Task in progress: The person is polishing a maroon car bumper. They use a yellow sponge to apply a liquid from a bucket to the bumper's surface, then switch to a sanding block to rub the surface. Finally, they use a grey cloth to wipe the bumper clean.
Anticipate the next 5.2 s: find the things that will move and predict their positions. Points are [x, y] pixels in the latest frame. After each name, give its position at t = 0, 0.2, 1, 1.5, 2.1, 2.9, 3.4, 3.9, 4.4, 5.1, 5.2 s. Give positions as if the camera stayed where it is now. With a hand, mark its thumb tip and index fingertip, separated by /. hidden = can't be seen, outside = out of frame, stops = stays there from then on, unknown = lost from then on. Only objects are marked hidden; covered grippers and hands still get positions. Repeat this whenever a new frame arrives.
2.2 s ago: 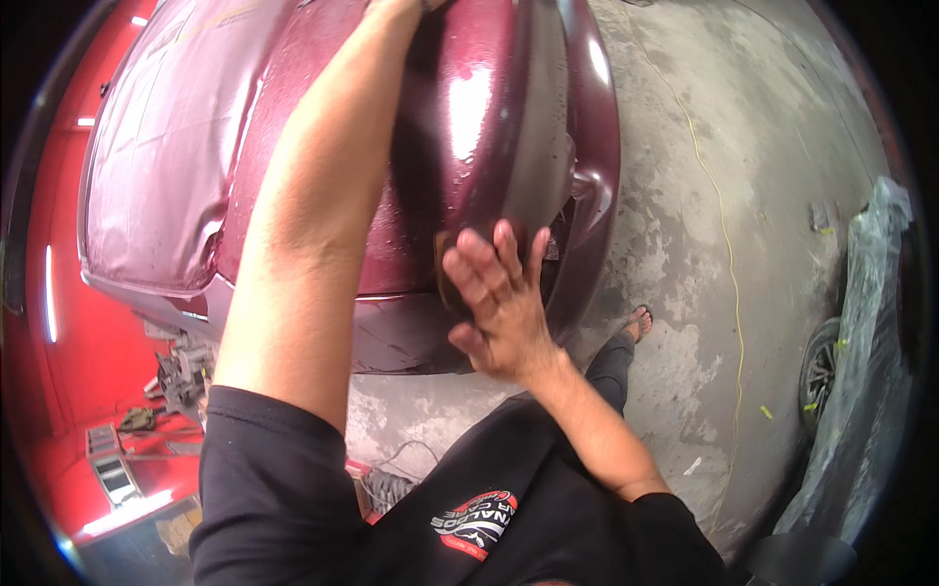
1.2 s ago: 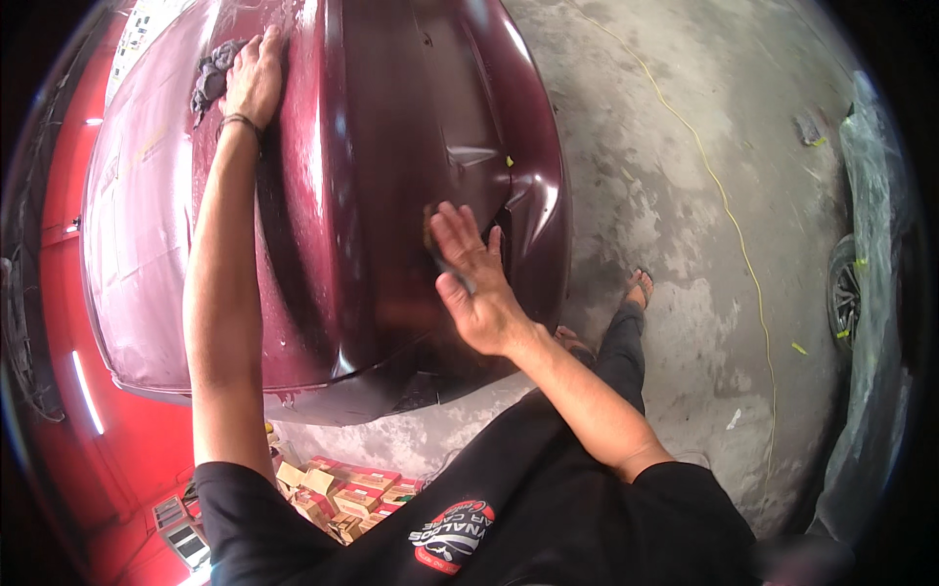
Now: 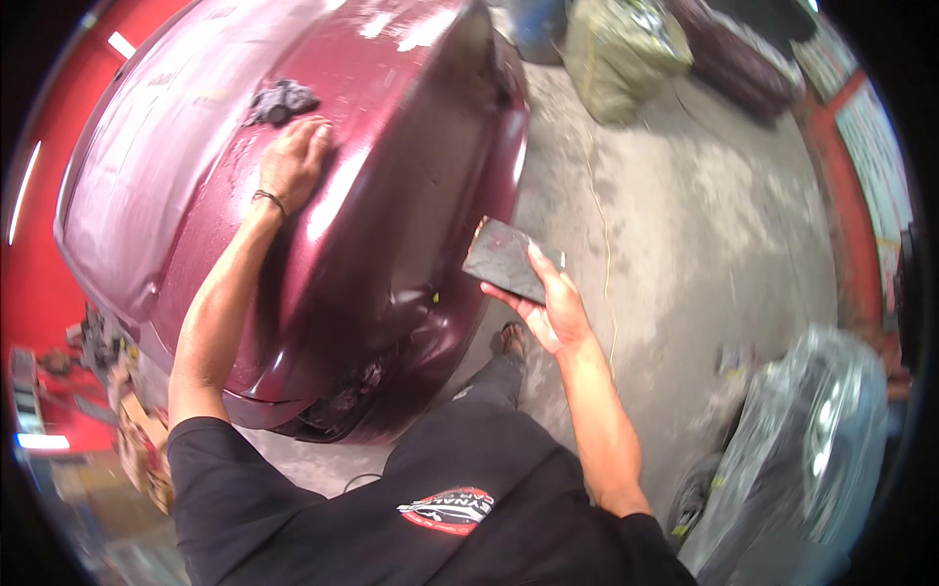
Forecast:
grey and yellow sandpaper block: [509, 261] [477, 182] [262, 328] hidden hidden [340, 63] [298, 115] [255, 187] [217, 275] [249, 325] [237, 350]
grey cloth: [282, 101] [282, 101] [258, 127] outside [269, 176] outside outside outside outside outside [361, 5]
left hand: [326, 130]/[326, 123] [338, 143]/[340, 133] [284, 323]/[249, 320] [229, 331]/[208, 357] [300, 210]/[266, 238] [350, 61]/[317, 67] [287, 109]/[262, 122] [226, 228]/[204, 256] [227, 253]/[201, 283] [264, 301]/[238, 331] [241, 325]/[220, 359]
right hand: [538, 244]/[506, 240] [491, 166]/[469, 175] [278, 155]/[250, 137] outside [263, 176]/[256, 183] [370, 1]/outside [369, 2]/outside outside outside [367, 1]/[355, 1] [360, 7]/[348, 8]

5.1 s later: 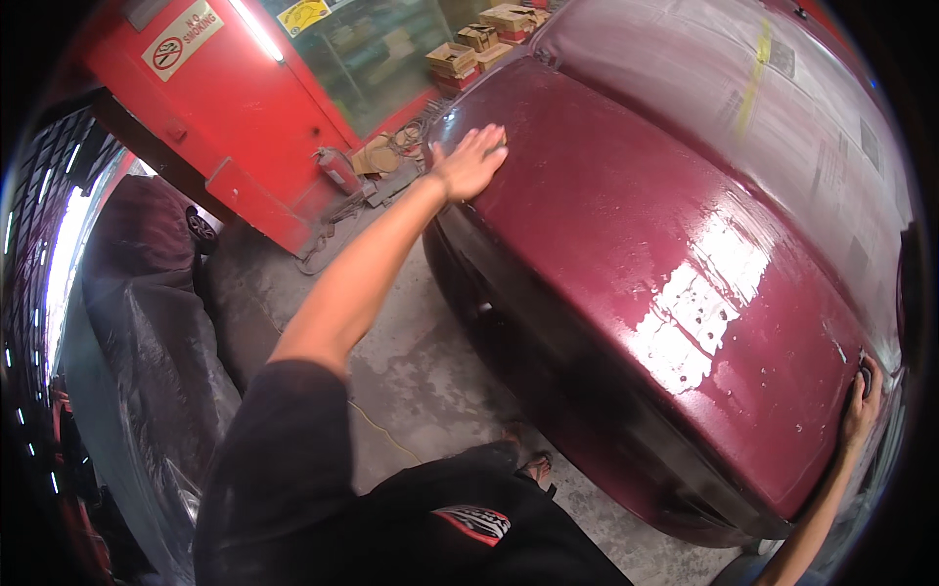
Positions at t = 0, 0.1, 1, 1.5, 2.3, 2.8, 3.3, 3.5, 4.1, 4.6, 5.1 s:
grey and yellow sandpaper block: [493, 144] [482, 131] [473, 151] [531, 116] hidden hidden hidden hidden hidden [540, 143] [653, 206]
grey cloth: [864, 378] [860, 367] [804, 415] [807, 431] [806, 409] [762, 364] [837, 403] [835, 401] [837, 400] [842, 408] [849, 403]
left hand: [504, 159]/[498, 134] [496, 137]/[484, 116] [470, 164]/[492, 138] [535, 122]/[548, 100] [627, 143]/[642, 123] [662, 165]/[664, 138] [617, 137]/[610, 114] [649, 159]/[638, 131] [553, 129]/[542, 109] [593, 173]/[604, 147] [593, 153]/[648, 159]
right hand: [862, 376]/[868, 358] [858, 364]/[863, 346] [801, 409]/[817, 392] [805, 428]/[821, 409] [798, 415]/[816, 396] [752, 369]/[778, 349] [830, 409]/[844, 393] [828, 402]/[841, 386] [833, 402]/[844, 382] [839, 408]/[848, 389] [841, 392]/[865, 368]

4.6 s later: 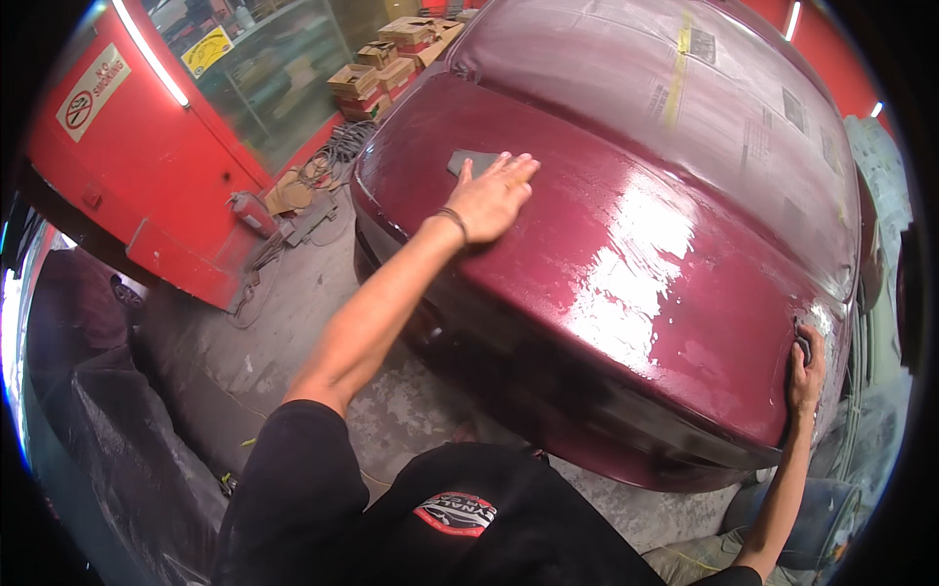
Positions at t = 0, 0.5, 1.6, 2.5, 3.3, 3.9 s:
grey and yellow sandpaper block: [474, 166] [604, 218] [750, 331] [715, 311] [474, 234] [529, 166]
left hand: [531, 189]/[537, 160] [539, 176]/[594, 174] [769, 296]/[770, 314] [639, 257]/[637, 224] [433, 138]/[429, 131] [450, 140]/[437, 122]
right hand: [800, 346]/[804, 329] [799, 334]/[818, 310] [783, 309]/[781, 306] [728, 331]/[718, 299] [481, 261]/[457, 235] [524, 178]/[510, 163]

